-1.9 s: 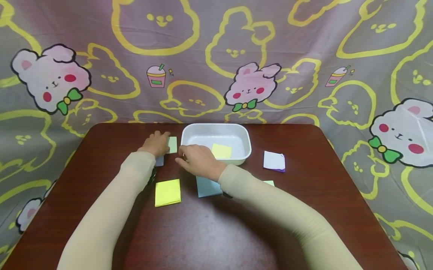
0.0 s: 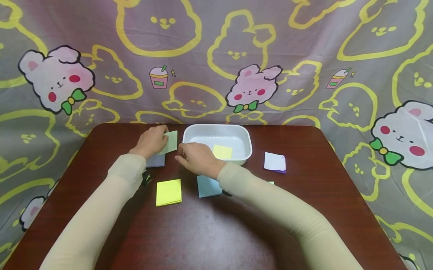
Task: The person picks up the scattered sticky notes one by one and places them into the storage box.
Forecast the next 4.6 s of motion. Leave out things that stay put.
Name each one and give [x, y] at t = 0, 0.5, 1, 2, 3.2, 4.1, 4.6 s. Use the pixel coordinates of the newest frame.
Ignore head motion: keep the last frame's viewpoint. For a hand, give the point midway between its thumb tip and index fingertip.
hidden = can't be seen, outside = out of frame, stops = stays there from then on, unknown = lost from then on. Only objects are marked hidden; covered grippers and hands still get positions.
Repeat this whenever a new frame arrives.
pale green sticky note pad: [168, 143] [166, 143] [165, 140] [165, 138] [170, 134] [178, 137] [179, 138]
left hand: [165, 135] [163, 136] [162, 133] [161, 130] [166, 126] [175, 129] [177, 131]
right hand: [178, 157] [177, 156] [174, 152] [177, 149] [184, 144] [189, 145] [190, 145]

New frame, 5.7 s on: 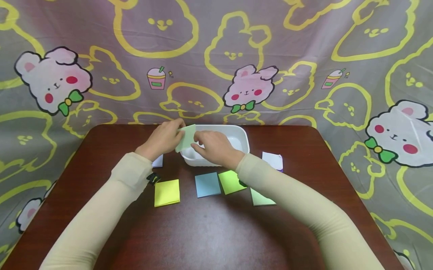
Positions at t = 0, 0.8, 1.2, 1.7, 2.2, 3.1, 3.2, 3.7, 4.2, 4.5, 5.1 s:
pale green sticky note pad: [185, 138] [190, 139] [193, 139] [195, 140] [198, 141] [202, 146] [202, 147] stops
left hand: [183, 130] [188, 131] [191, 131] [193, 132] [196, 133] [198, 139] [198, 140] [199, 142] stops
right hand: [194, 144] [198, 145] [201, 144] [202, 145] [205, 145] [209, 147] stops

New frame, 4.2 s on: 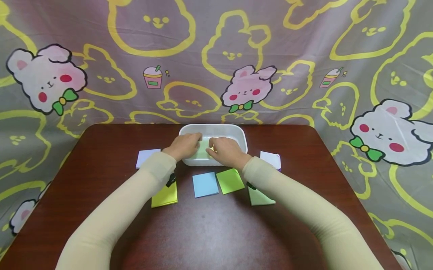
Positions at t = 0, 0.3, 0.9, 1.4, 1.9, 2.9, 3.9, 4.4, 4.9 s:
right hand: [209, 149] [207, 150] [208, 149] [208, 149] [209, 149] [211, 149] [214, 149] [216, 148] [217, 147]

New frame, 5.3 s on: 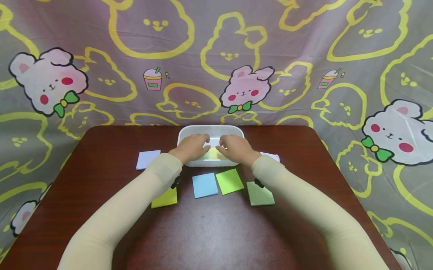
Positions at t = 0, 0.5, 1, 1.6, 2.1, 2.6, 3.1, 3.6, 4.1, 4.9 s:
left hand: [208, 145] [210, 147] [213, 149] [216, 152] [221, 154] [225, 156] [229, 157] [232, 159] [238, 164] [243, 174]
right hand: [219, 147] [221, 148] [223, 149] [230, 150] [238, 150] [244, 151] [253, 150] [262, 154] [266, 156] [268, 158]

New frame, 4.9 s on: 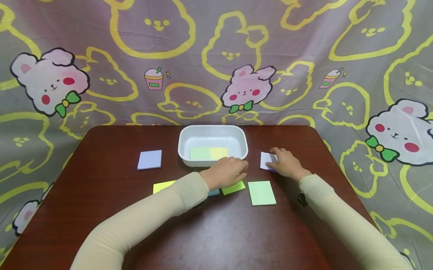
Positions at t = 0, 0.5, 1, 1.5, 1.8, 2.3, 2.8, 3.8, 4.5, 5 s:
lavender sticky note pad: [270, 162] [270, 162] [271, 161] [271, 160] [271, 158] [271, 158] [270, 156] [271, 154] stops
left hand: [245, 174] [246, 177] [244, 179] [243, 180] [244, 180] [245, 179] [245, 179] [249, 171] [250, 168] [249, 164]
right hand: [269, 158] [270, 159] [271, 159] [272, 159] [272, 156] [272, 154] [271, 153] [268, 149] [268, 146] [267, 144]

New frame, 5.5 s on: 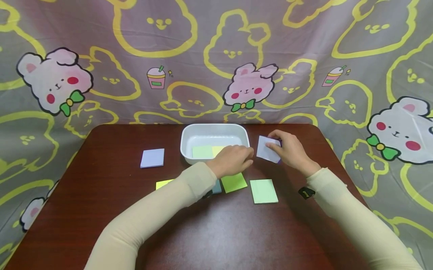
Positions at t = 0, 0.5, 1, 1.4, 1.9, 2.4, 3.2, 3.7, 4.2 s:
lavender sticky note pad: [269, 149] [268, 148] [264, 148] [263, 149] [260, 149] [255, 148] [252, 145] [248, 144] [246, 144]
left hand: [250, 161] [249, 159] [247, 157] [243, 157] [239, 155] [235, 154] [229, 153] [224, 151] [222, 150]
right hand: [268, 141] [267, 140] [263, 140] [262, 141] [259, 141] [254, 141] [250, 138] [246, 137] [244, 136]

